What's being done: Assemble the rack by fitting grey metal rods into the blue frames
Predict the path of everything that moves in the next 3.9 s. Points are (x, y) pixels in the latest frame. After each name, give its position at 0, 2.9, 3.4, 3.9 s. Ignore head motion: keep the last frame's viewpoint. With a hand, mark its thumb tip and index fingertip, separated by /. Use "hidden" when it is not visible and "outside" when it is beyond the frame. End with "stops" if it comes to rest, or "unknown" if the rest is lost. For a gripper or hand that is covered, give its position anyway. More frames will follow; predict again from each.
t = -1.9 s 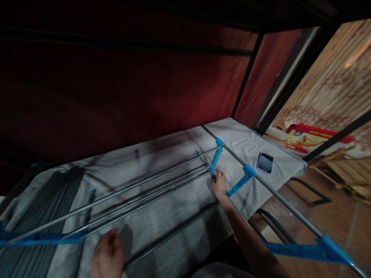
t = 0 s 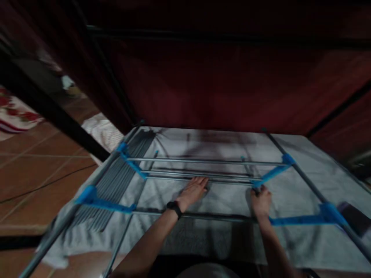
blue side frame with metal poles: (299, 220) (256, 182) stops
left hand: (204, 191)/(207, 181) (145, 182)/(145, 180) stops

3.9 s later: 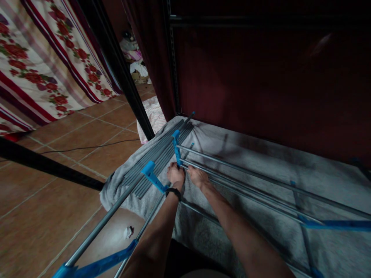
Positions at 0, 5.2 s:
blue side frame with metal poles: (336, 225) outside
grey metal rod: (206, 216) (208, 207)
left hand: (181, 167)/(180, 165) (279, 247)/(279, 243)
right hand: (188, 171)/(189, 170) (367, 272)/(339, 268)

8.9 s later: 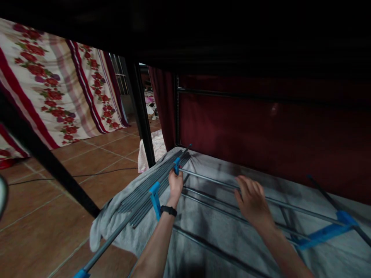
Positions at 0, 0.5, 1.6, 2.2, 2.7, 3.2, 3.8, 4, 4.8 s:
blue side frame with metal poles: (156, 202) hidden (154, 197) (178, 166) (180, 166) (177, 170) (165, 200) stops
blue side frame with metal poles: (325, 235) (325, 235) (325, 235) (325, 235) (325, 235) (325, 235) (325, 235) (325, 235) outside
grey metal rod: (243, 190) (239, 187) (237, 185) (235, 185) (233, 184) (227, 183) (227, 183) (229, 182) (226, 181)
right hand: (238, 191)/(235, 181) (225, 188)/(225, 190) (222, 184)/(224, 184) (224, 185)/(226, 181) (225, 185)/(228, 184) (238, 211)/(232, 200) (266, 213)/(257, 205) (345, 163)/(333, 161) (342, 211)/(336, 212)

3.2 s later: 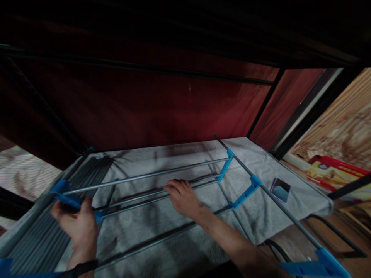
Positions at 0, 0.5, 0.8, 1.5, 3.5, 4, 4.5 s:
blue side frame with metal poles: (67, 201) outside outside outside outside outside outside
blue side frame with metal poles: (246, 194) (246, 194) (246, 194) (246, 194) (242, 203) (225, 172) (225, 172)
grey metal rod: (159, 193) (159, 193) (159, 193) (159, 193) (163, 196) (166, 195) (168, 193)
left hand: (92, 198)/(69, 197) (91, 219)/(83, 216) (162, 184)/(163, 173) (185, 169)/(185, 167) (146, 198)/(150, 191) (98, 210)/(97, 207) (101, 207)/(101, 214)
right hand: (173, 194)/(164, 188) (191, 183)/(183, 180) (219, 122)/(215, 123) (228, 152)/(227, 154) (222, 162)/(217, 155) (142, 207)/(129, 202) (91, 217)/(96, 215)

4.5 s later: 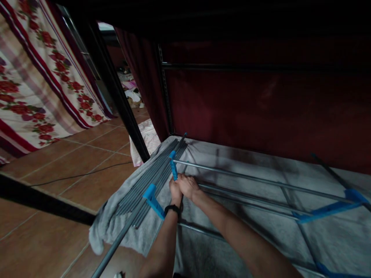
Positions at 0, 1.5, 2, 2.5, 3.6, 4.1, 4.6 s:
blue side frame with metal poles: (155, 204) hidden (157, 204) (155, 206) hidden (175, 167) (175, 167)
grey metal rod: (243, 175) (243, 175) (243, 175) (253, 180) (232, 171) (224, 168) (224, 168)
right hand: (176, 180)/(177, 180) (178, 182)/(177, 182) (191, 186)/(185, 178) (203, 171)/(200, 171) (206, 167)/(202, 167) (274, 216)/(272, 206) unknown

